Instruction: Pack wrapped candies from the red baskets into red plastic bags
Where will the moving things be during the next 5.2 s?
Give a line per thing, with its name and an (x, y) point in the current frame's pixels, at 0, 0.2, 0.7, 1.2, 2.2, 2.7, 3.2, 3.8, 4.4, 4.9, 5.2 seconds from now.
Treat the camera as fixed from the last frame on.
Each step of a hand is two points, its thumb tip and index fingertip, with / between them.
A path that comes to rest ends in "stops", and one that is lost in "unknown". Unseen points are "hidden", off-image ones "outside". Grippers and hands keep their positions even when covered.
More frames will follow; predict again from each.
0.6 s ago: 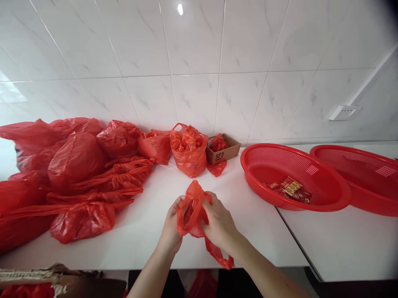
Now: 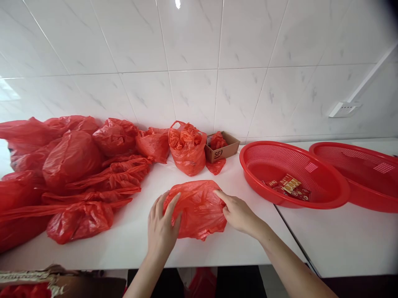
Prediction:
red plastic bag: (197, 209) (201, 212) (194, 229) (201, 234) (200, 229) (197, 224) (202, 221) (203, 221) (202, 225) stops
small red candy with gold print: hidden hidden hidden hidden (203, 215) (210, 210) stops
red candy packet with white dots: hidden hidden (254, 193) (254, 193) (254, 193) hidden hidden (238, 175) (220, 186) (214, 191) (214, 192)
left hand: (178, 211)/(178, 195) (178, 211)/(181, 207) (168, 215)/(162, 232) (166, 221)/(159, 244) (176, 216)/(171, 232) (161, 220)/(162, 224) (163, 220)/(166, 219) (164, 220)/(167, 217) (163, 220)/(168, 213) (164, 222)/(167, 222) (166, 221)/(168, 219)
right hand: (226, 208)/(211, 191) (231, 204)/(218, 192) (263, 191)/(255, 180) (267, 195)/(256, 189) (207, 223)/(201, 211) (225, 199)/(216, 191) unknown

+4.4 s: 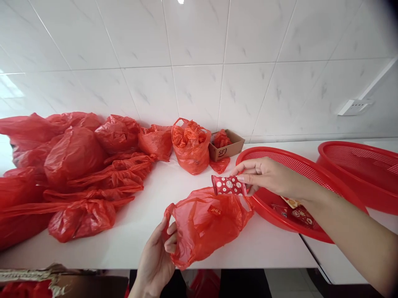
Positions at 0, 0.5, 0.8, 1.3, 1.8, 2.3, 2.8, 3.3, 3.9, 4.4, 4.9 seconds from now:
red plastic bag: (207, 225) (208, 227) (208, 227) (211, 227) (210, 225) (208, 222) (209, 223) (208, 223) (206, 233) (207, 219) (208, 216)
red candy packet with white dots: (229, 185) (223, 191) (222, 191) (211, 202) (208, 207) (209, 210) stops
gold and red snack packet: (291, 202) (291, 202) (291, 202) (291, 202) (291, 202) (291, 198) (290, 196) (246, 183) (216, 191) (196, 223) (203, 231)
left hand: (167, 219)/(172, 212) (168, 221)/(171, 221) (169, 221)/(172, 219) (195, 218)/(193, 205) (197, 215)/(192, 203) (187, 224)/(184, 208) (187, 227)/(186, 220) (186, 227)/(185, 224) (183, 229)/(184, 225) (188, 226)/(181, 207) (189, 226)/(184, 206)
right hand: (235, 177)/(230, 178) (230, 182)/(221, 181) (231, 182)/(220, 181) (224, 197)/(211, 197) (221, 198)/(211, 200) (249, 173)/(240, 170) (289, 200)/(288, 195) (253, 176)/(245, 179) (225, 190)/(220, 185) (202, 238)/(195, 223) (211, 224)/(205, 224)

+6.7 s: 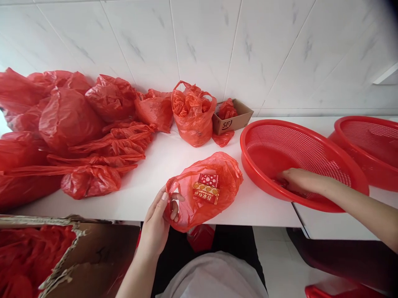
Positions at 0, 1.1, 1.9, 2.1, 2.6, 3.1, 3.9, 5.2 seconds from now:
red plastic bag: (204, 190) (204, 191) (204, 192) (202, 192) (201, 191) (201, 195) (195, 195) (201, 208)
small red candy packet with blue mark: hidden (266, 173) (215, 180) (193, 190) (193, 190) (193, 190) (193, 190) hidden
red packet with gold characters and white flowers: (311, 190) (311, 190) (311, 190) (311, 190) (278, 167) (227, 204) (240, 186) (211, 187)
left hand: (168, 192)/(176, 186) (173, 192)/(180, 188) (173, 192)/(180, 185) (168, 193)/(175, 185) (168, 192)/(175, 186) (166, 193)/(174, 188) (156, 189)/(160, 181) (184, 194)/(190, 196)
right hand: (277, 182)/(286, 187) (266, 175)/(267, 170) (231, 169)/(223, 163) (257, 154)/(251, 149) (271, 175)/(278, 172) (247, 159)/(251, 163) (247, 178)/(243, 188) (219, 173)/(200, 173)

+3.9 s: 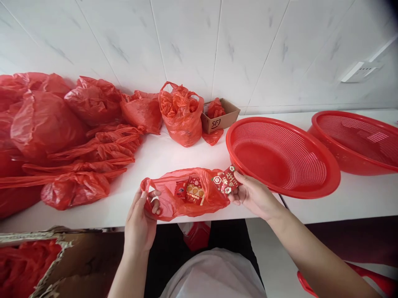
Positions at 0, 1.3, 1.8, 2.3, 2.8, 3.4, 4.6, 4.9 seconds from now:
red plastic bag: (187, 194) (192, 205) (192, 208) (185, 196) (167, 194) (178, 199) (165, 207) (167, 202)
red packet with gold characters and white flowers: (227, 181) (199, 183) (197, 185) (191, 195) hidden hidden hidden hidden
left hand: (146, 191)/(150, 183) (174, 193)/(181, 195) (181, 196)/(181, 204) (155, 188)/(160, 178) (102, 171)/(101, 180) (67, 170)/(74, 184) (167, 155)/(172, 166) (169, 156)/(172, 164)
right hand: (234, 173)/(231, 183) (207, 170)/(189, 172) (205, 172)/(187, 175) (199, 186)/(191, 178) (227, 174)/(219, 173) unknown

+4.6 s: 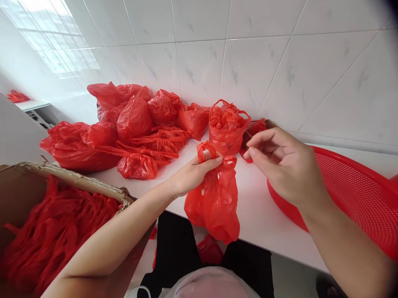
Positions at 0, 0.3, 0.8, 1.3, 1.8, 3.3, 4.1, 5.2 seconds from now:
red plastic bag: (213, 199) (217, 195) (220, 185) (222, 184) (223, 200) (215, 194) (218, 196) (215, 192)
left hand: (224, 158)/(224, 168) (227, 159)/(224, 166) (224, 153)/(222, 166) (213, 183)/(226, 184) (215, 174)/(225, 170) (205, 189)/(206, 184) (212, 180)/(212, 182) (203, 173)/(204, 180)
right hand: (248, 153)/(247, 151) (233, 163)/(230, 163) (239, 183)/(231, 181) (239, 162)/(227, 153) (231, 169)/(229, 176) (227, 190)/(233, 174) (225, 191)/(223, 181) (227, 181)/(229, 174)

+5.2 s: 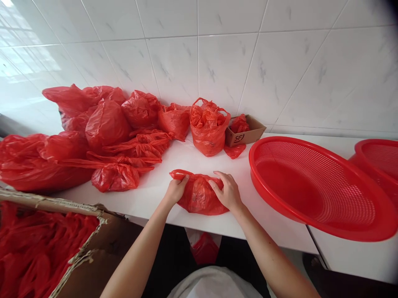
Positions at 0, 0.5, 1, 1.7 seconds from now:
red plastic bag: (201, 194) (199, 201) (201, 199) (181, 193)
left hand: (188, 175)/(190, 182) (159, 187)/(158, 189) (167, 209)/(168, 179) (179, 177)/(171, 184)
right hand: (212, 181)/(214, 173) (218, 179)/(222, 188) (221, 178)/(229, 189) (227, 176)/(226, 178)

